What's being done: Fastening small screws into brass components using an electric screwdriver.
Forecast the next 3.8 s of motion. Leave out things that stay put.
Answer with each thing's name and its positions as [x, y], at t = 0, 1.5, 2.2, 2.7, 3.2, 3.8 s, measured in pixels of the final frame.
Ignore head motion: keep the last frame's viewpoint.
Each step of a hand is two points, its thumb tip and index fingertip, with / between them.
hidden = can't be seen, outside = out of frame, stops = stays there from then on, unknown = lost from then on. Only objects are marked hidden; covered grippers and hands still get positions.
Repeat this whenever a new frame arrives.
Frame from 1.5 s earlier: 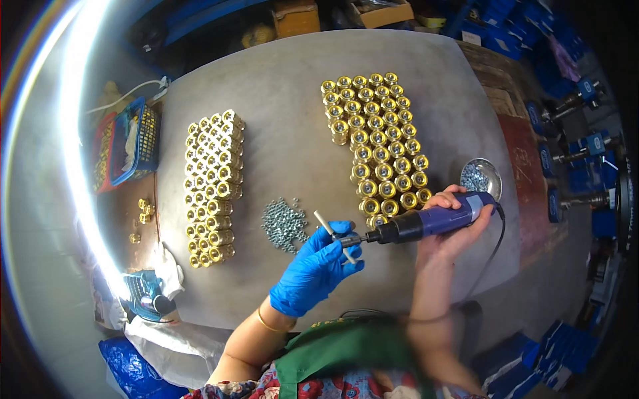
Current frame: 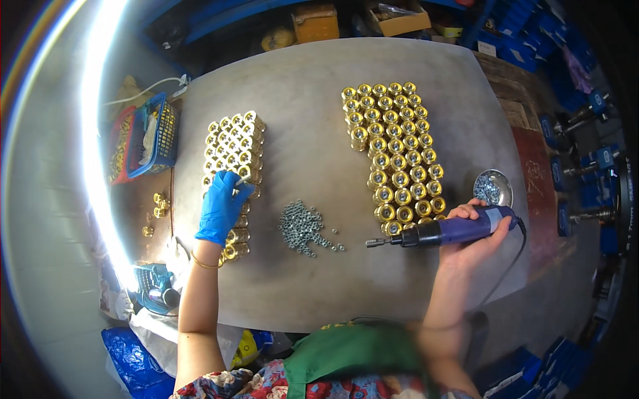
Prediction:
purple electric screwdriver: [454, 229] [464, 230] [485, 225] [482, 231] [469, 234] [466, 237]
metal T-handle wrench: [240, 182] [311, 236] [309, 169] [368, 141] [276, 198] [325, 229]
brass cylindrical component: [246, 191] [354, 239] [347, 178] [362, 150] stops
left hand: [250, 189]/[241, 181] [337, 231]/[341, 228] [343, 179]/[312, 133] [360, 158]/[366, 127] [287, 201]/[281, 196] [334, 239]/[330, 229]
right hand: [509, 216]/[484, 204] [523, 226]/[498, 206] [549, 238]/[532, 206] [540, 237]/[524, 210] [531, 233]/[512, 207] [527, 230]/[506, 206]

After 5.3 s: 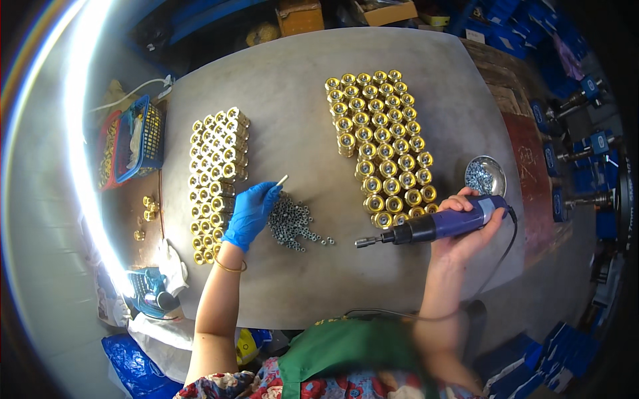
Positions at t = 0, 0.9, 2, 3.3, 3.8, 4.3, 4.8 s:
purple electric screwdriver: [442, 223] [443, 224] [451, 227] [475, 217] [472, 221] [471, 224] [463, 226]
metal T-handle wrench: [277, 187] [221, 163] [292, 241] [295, 176] [354, 154] [339, 183] [265, 196]
brass cylindrical component: [230, 172] [232, 172] [333, 243] [333, 181] [350, 160] stops
left hand: [278, 191]/[277, 188] [230, 165]/[224, 165] [312, 236]/[323, 234] [327, 185]/[296, 143] [343, 165]/[347, 136] [353, 185]/[354, 180] [276, 197]/[269, 194]
right hand: [502, 208]/[476, 193] [502, 206]/[475, 193] [517, 221]/[490, 198] [536, 225]/[517, 196] [531, 222]/[512, 198] [532, 225]/[512, 202] [527, 221]/[505, 199]

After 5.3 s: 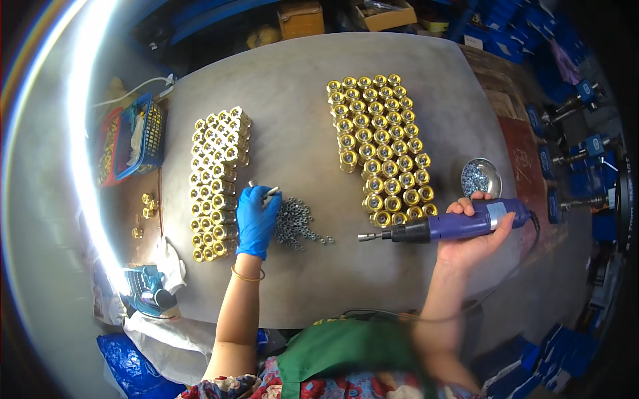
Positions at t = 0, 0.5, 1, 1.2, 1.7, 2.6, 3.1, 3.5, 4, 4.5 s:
purple electric screwdriver: [452, 225] [451, 225] [450, 227] [451, 226] [447, 227] [442, 224] stops
metal T-handle wrench: [267, 194] [322, 216] [278, 200] [282, 199] [300, 210] [264, 189] [274, 189] [277, 183] [225, 143] [240, 154]
brass cylindrical component: hidden hidden hidden hidden hidden hidden hidden hidden [231, 157] [241, 165]
pile of small silver fasteners: [294, 222] [298, 219] [312, 228] stops
left hand: [280, 199]/[271, 196] [328, 224]/[320, 213] [288, 205]/[285, 196] [294, 203]/[290, 195] [314, 218]/[314, 213] [272, 194]/[273, 187] [276, 195]/[273, 192] [279, 189]/[277, 188] [229, 146]/[223, 148] [244, 165]/[237, 147]
right hand: [513, 215]/[490, 196] [513, 214]/[489, 196] [511, 213]/[488, 197] [512, 213]/[489, 196] [510, 215]/[484, 196] [499, 210]/[473, 197] [498, 208]/[472, 196] stops

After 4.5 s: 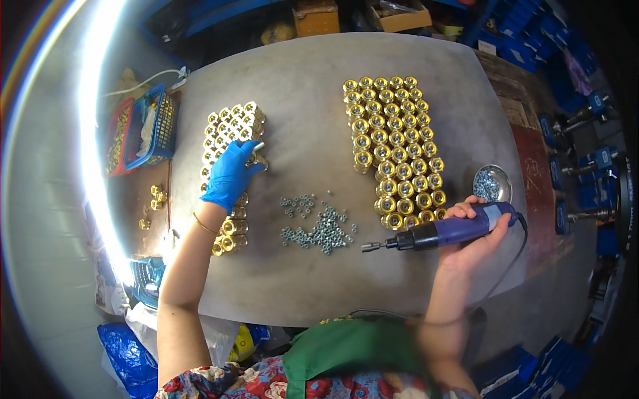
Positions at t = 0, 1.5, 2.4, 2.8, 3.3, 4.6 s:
purple electric screwdriver: [450, 229] [462, 233] [478, 235] [473, 234] [460, 232] [460, 232]
metal T-handle wrench: [255, 149] [310, 238] [373, 167] [324, 186] [359, 244] [330, 196]
brass cylindrical component: [256, 161] [355, 244] [370, 177] stops
left hand: [258, 161]/[252, 142] [338, 234]/[345, 235] [366, 176]/[368, 148] [332, 193]/[325, 184] [356, 236]/[372, 231] [324, 198]/[325, 191]
right hand: [508, 213]/[483, 200] [526, 226]/[502, 207] [538, 239]/[522, 213] [534, 234]/[515, 209] [522, 227]/[499, 204] [518, 226]/[495, 209]

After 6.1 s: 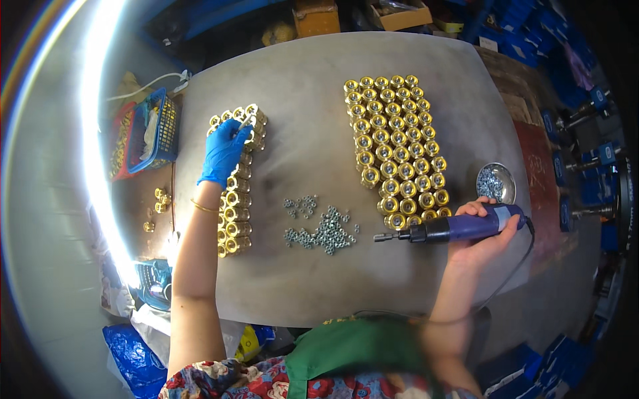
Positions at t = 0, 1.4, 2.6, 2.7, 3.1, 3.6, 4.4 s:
purple electric screwdriver: [461, 226] [468, 238] [494, 231] [495, 234] [484, 232] [469, 229] [449, 225]
metal T-handle wrench: [243, 125] [310, 239] [328, 202] [358, 191] [384, 189] [306, 193] [359, 229]
brass cylindrical component: [248, 140] [362, 250] [374, 211] [375, 205] [382, 196] [378, 178] [378, 178]
left hand: [251, 130]/[244, 133] [331, 237]/[338, 236] [357, 209]/[329, 164] [366, 206]/[338, 150] [373, 201]/[382, 177] [318, 197]/[307, 195] [358, 231]/[372, 217]
right hand: [518, 216]/[495, 203] [537, 231]/[512, 206] [547, 239]/[531, 212] [551, 244]/[538, 215] unknown

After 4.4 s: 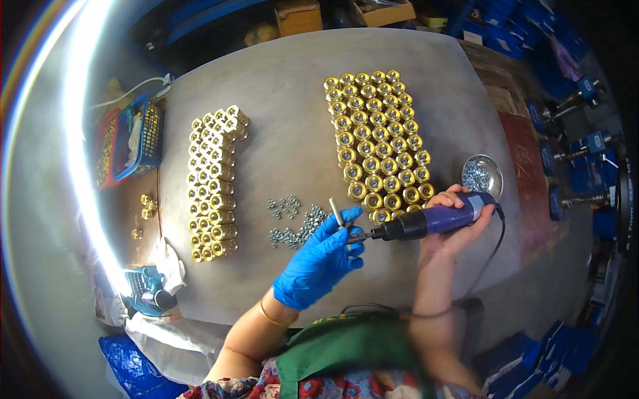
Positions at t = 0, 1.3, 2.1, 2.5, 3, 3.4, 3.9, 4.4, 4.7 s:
purple electric screwdriver: [435, 219] [434, 216] [442, 214] [440, 216] [457, 223] [465, 232] [473, 230] [465, 227] [455, 229]
metal T-handle wrench: [342, 227] [282, 181] [229, 112] [236, 113] [276, 180] [301, 233] [298, 234] [295, 238] [299, 247]
brass cylindrical component: hidden [235, 126] [235, 125] [241, 124] [315, 191] [345, 241] [339, 239] [338, 243] [346, 248]
left hand: [341, 229]/[356, 215] [282, 187]/[279, 184] [233, 119]/[227, 120] [248, 135]/[240, 117] [294, 184]/[296, 182] [328, 235]/[335, 235] [313, 227]/[320, 233] [318, 234]/[317, 233] [322, 237]/[325, 235]
right hand: [493, 205]/[467, 191] [491, 198]/[466, 187] [496, 196]/[471, 187] [496, 198]/[472, 188] [515, 214]/[490, 195] [534, 231]/[511, 205] [526, 230]/[501, 207] [519, 224]/[495, 204] [516, 219]/[492, 203]

